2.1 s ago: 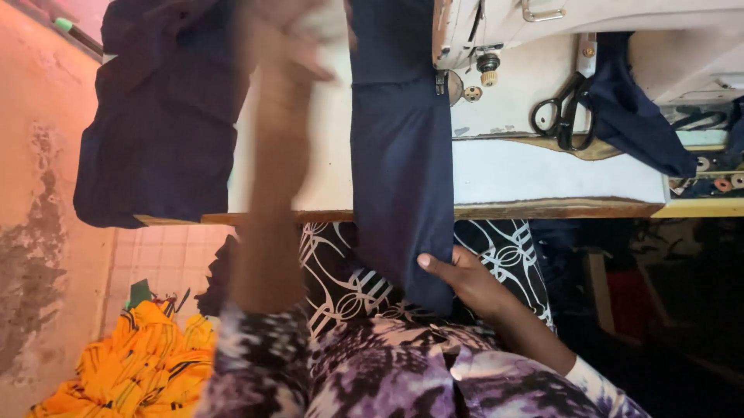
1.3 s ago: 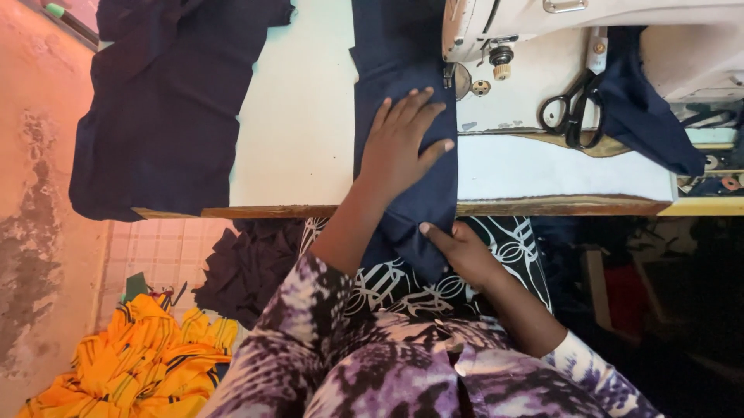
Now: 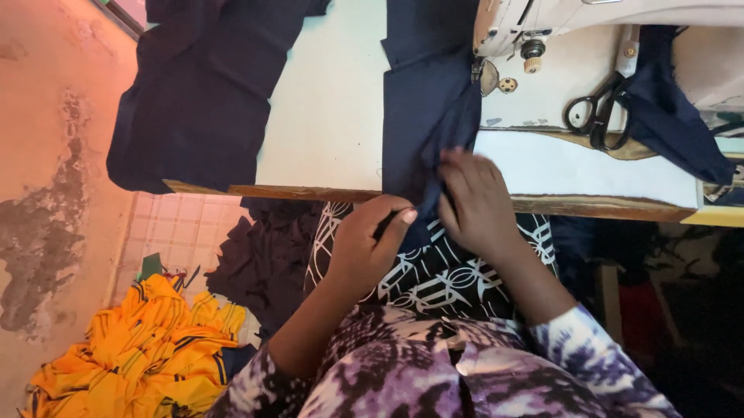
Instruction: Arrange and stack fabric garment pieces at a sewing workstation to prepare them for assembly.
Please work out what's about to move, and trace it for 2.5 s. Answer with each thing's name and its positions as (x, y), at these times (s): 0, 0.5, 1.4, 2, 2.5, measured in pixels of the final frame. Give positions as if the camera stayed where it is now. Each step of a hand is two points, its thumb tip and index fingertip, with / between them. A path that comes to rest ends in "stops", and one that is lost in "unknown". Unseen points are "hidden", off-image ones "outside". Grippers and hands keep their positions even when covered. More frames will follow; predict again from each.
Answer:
navy fabric piece: (428, 149) (440, 153) (439, 150) (440, 152) (441, 158)
left hand: (411, 210)/(417, 206) (433, 193)/(425, 187) (430, 193)/(421, 181) stops
right hand: (434, 195)/(437, 171) (456, 226)/(469, 213) (438, 236)/(433, 235) (437, 236)/(432, 234) (443, 244)/(438, 241)

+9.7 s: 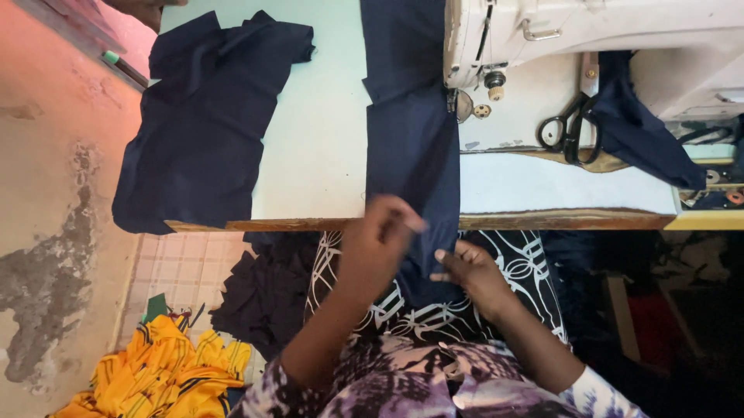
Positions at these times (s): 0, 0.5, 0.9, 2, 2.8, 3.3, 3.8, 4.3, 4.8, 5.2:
navy fabric piece: (414, 186) (414, 177) (411, 183) (400, 188) (407, 193) (431, 184) (433, 191) (434, 192) (426, 170) (429, 120)
left hand: (411, 220)/(409, 215) (437, 270)/(439, 262) (428, 254)/(433, 248) (427, 206)/(428, 210) (430, 211)/(434, 211) (438, 210)/(443, 202) (455, 261)/(467, 246) (479, 289)/(472, 278) (456, 221)/(457, 193) (460, 156)/(459, 129)
right hand: (437, 252)/(429, 244) (445, 255)/(440, 253) (438, 259)/(427, 260) unknown

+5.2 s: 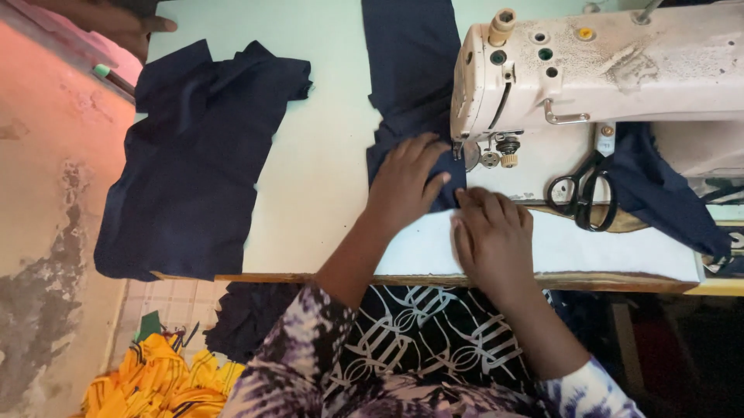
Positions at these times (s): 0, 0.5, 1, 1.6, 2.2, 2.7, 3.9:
navy fabric piece: (413, 139) (429, 91) (442, 81) (407, 82) stops
navy fabric piece: hidden hidden hidden (224, 163) (419, 322) (396, 326) (427, 342)
left hand: (449, 173)/(448, 144) (470, 81)/(443, 42) (477, 72)/(465, 39) (248, 193)/(245, 196) (409, 329)/(415, 309) (358, 268)/(352, 293) (219, 214)/(213, 232)
right hand: (455, 221)/(458, 196) (481, 220)/(480, 197) (498, 215)/(498, 193) (467, 209)/(463, 192) (417, 302)/(409, 286) (426, 340)/(410, 341) (438, 309)/(430, 325)

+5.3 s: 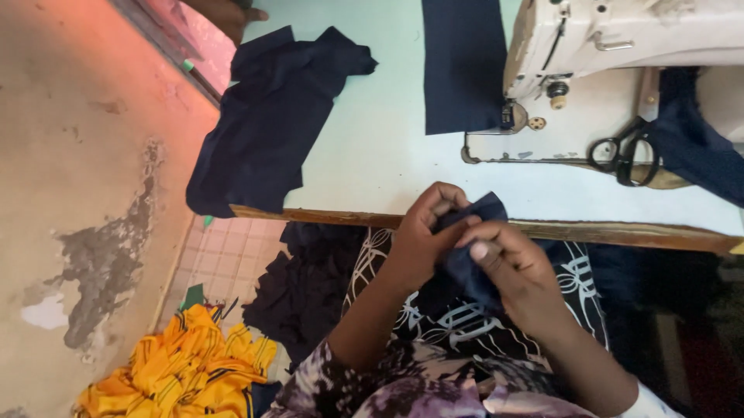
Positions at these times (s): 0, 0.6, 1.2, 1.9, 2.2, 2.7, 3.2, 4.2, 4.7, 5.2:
navy fabric piece: (471, 253) (478, 267) (488, 265) (439, 191) (457, 230) (436, 234) (444, 220) (454, 167) (438, 133) (445, 135)
left hand: (473, 216)/(463, 200) (483, 229)/(475, 202) (486, 229)/(486, 204) (427, 95)/(434, 92) (484, 152)/(487, 152) (499, 200)/(488, 160) (502, 187)/(496, 146) (498, 187)/(477, 169) (383, 165)/(400, 149) (469, 235)/(466, 225)
right hand: (480, 243)/(460, 241) (505, 250)/(494, 244) (507, 238)/(499, 227) (444, 300)/(441, 287) (456, 287)/(458, 295) (442, 290)/(437, 281) (452, 276)/(438, 268) (473, 271)/(466, 275) (442, 224)/(447, 199) (476, 263)/(471, 264)

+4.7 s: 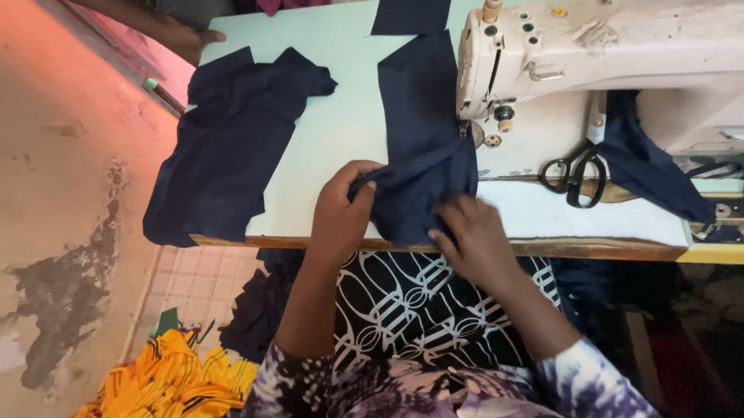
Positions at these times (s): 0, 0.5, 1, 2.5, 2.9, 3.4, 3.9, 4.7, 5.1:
navy fabric piece: (423, 145) (432, 148) (422, 157) (419, 106) (412, 88) (416, 97) stops
stack of navy fabric pieces: (230, 146) (230, 146) (230, 146) (230, 146) (230, 146) (238, 162) (246, 177) (229, 190) (229, 190)
navy fabric piece: hidden hidden hidden hidden hidden hidden hidden (314, 145) (430, 315)
left hand: (369, 180)/(386, 163) (459, 247)/(455, 237) (404, 229)/(404, 221) (455, 197)/(453, 192) (428, 178)/(423, 155) (227, 149)/(202, 148) (316, 198)/(294, 202) (330, 217)/(345, 213) (405, 296)/(407, 287)
right hand: (431, 235)/(435, 210) (466, 273)/(461, 273) (446, 313)/(431, 301) (438, 284)/(427, 293) (439, 287)/(431, 294) (437, 293)/(430, 300) (445, 292)/(436, 297) (440, 291)/(435, 284) (477, 273)/(456, 270)

